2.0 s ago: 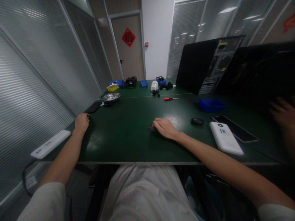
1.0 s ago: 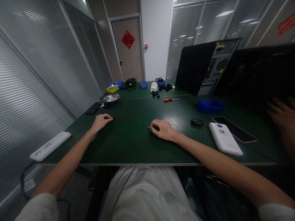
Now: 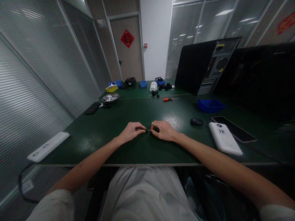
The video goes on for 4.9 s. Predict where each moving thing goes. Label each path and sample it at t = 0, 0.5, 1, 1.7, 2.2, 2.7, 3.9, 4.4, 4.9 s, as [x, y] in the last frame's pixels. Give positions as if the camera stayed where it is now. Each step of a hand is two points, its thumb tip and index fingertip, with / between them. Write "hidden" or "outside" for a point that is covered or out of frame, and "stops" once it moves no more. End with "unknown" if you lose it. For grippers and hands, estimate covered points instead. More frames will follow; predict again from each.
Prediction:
small black plastic part: [146, 131] [146, 131] [146, 130] [146, 130] [143, 128] [91, 119] [88, 118] [87, 120] [95, 119]
left hand: [146, 131]/[147, 130] [146, 132]/[147, 131] [146, 131]/[147, 129] [147, 133]/[148, 129] [143, 130]/[146, 127] [93, 119]/[94, 118] [88, 119]/[88, 119] [88, 119]/[87, 119] [97, 117]/[95, 118]

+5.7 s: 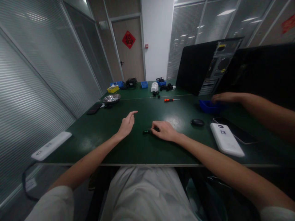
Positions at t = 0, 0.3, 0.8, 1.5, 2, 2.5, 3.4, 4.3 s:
small black plastic part: [146, 132] [146, 132] [147, 132] [146, 130] [147, 131] [147, 131] [147, 129] [87, 120]
left hand: [134, 117]/[138, 113] [136, 125]/[143, 125] [147, 133]/[148, 130] [146, 130]/[146, 129] [147, 132]/[148, 131] [147, 131]/[149, 131] [148, 133]/[149, 128] [89, 120]/[90, 119]

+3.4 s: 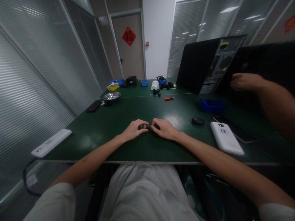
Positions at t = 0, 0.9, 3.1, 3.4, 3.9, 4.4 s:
small black plastic part: [147, 128] [87, 118] [84, 118] [87, 117] [146, 129] [147, 129]
left hand: [148, 131]/[149, 127] [89, 118]/[90, 117] [87, 119]/[87, 119] [89, 119]/[88, 118] [146, 130]/[146, 129] [147, 130]/[149, 128]

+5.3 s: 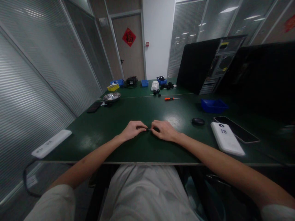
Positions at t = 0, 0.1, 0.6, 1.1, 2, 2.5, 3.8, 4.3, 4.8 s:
small black plastic part: [147, 130] [147, 129] [147, 130] [147, 129] [146, 127] [111, 117] [89, 117] stops
left hand: [146, 130]/[148, 129] [146, 130]/[148, 129] [147, 131]/[148, 129] [146, 128]/[149, 129] [147, 130]/[147, 128] [111, 118]/[113, 116] [90, 118]/[89, 117] stops

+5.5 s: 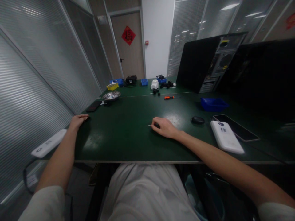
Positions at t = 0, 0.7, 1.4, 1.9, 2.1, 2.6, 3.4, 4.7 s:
small black plastic part: [113, 121] [143, 125] [147, 127] [147, 126] [147, 128] [148, 127] [147, 127] [90, 115]

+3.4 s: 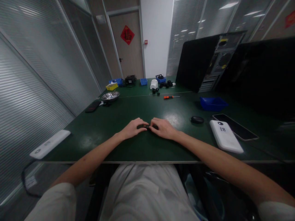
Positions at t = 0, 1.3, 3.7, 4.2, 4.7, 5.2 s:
small black plastic part: [146, 127] [89, 115] [93, 116] [146, 127] stops
left hand: [146, 130]/[149, 126] [89, 116]/[89, 115] [95, 117]/[95, 116] [145, 128]/[146, 128] stops

